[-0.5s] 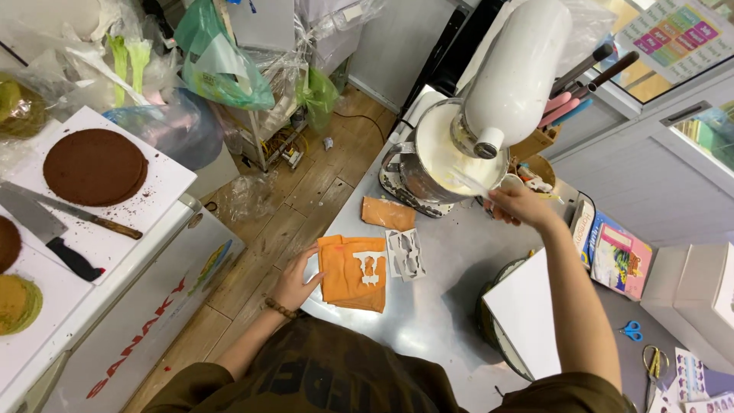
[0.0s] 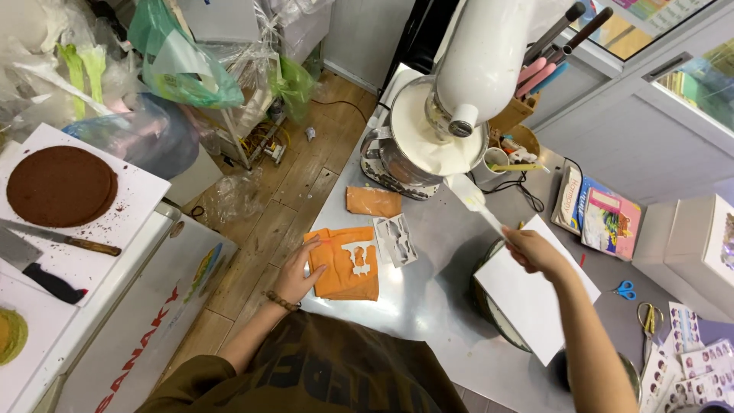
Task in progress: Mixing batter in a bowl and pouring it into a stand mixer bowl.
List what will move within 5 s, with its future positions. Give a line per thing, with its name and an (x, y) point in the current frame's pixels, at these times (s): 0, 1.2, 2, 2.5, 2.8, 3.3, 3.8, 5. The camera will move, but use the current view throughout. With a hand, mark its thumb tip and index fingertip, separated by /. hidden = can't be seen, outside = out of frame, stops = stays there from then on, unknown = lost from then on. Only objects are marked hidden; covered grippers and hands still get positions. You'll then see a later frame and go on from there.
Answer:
white plastic spatula: (479, 206) (416, 233) (327, 249) (328, 247) (290, 238) (269, 247) (227, 258) (300, 237)
white paper cutout scraps: (388, 244) (388, 244) (388, 244) (388, 244) (388, 244) (386, 228) (384, 237) (371, 252)
left hand: (324, 265)/(318, 241) (404, 276)/(405, 292) (341, 291)/(353, 305) (343, 287)/(355, 302) (316, 275)/(330, 284) (292, 288)/(308, 301) (247, 302)/(263, 312) (295, 279)/(298, 295)
right hand: (504, 228)/(515, 251) (501, 217)/(480, 205) (431, 87)/(429, 84) (440, 85)/(425, 82) (476, 136)/(463, 149) (318, 257)/(338, 239) (370, 250)/(379, 238) (371, 257)/(376, 251)

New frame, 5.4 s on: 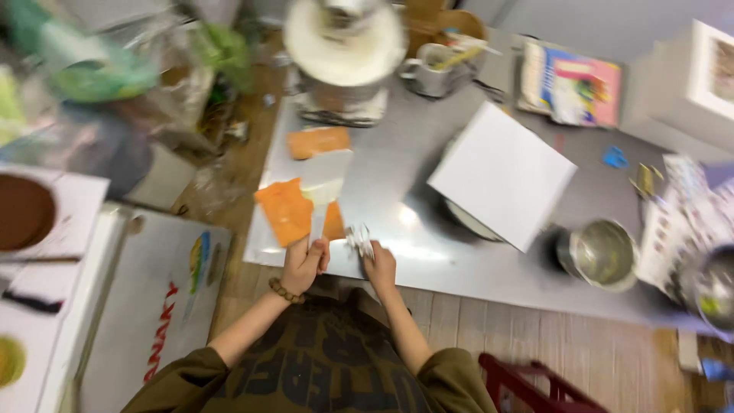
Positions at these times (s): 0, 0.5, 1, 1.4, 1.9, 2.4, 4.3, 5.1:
white plastic spatula: (322, 195) (620, 274) outside stops
white paper cutout scraps: (359, 240) (585, 412) outside outside outside outside hidden hidden
large steel bowl with green grapes: (710, 289) (710, 289) (710, 289) (710, 289) (650, 264) (613, 249) outside outside
left hand: (318, 239)/(323, 259) (550, 275)/(538, 275) (636, 350)/(615, 353) (721, 382)/(701, 370) unknown
right hand: (365, 251)/(368, 243) (539, 397)/(532, 389) outside outside outside outside unknown

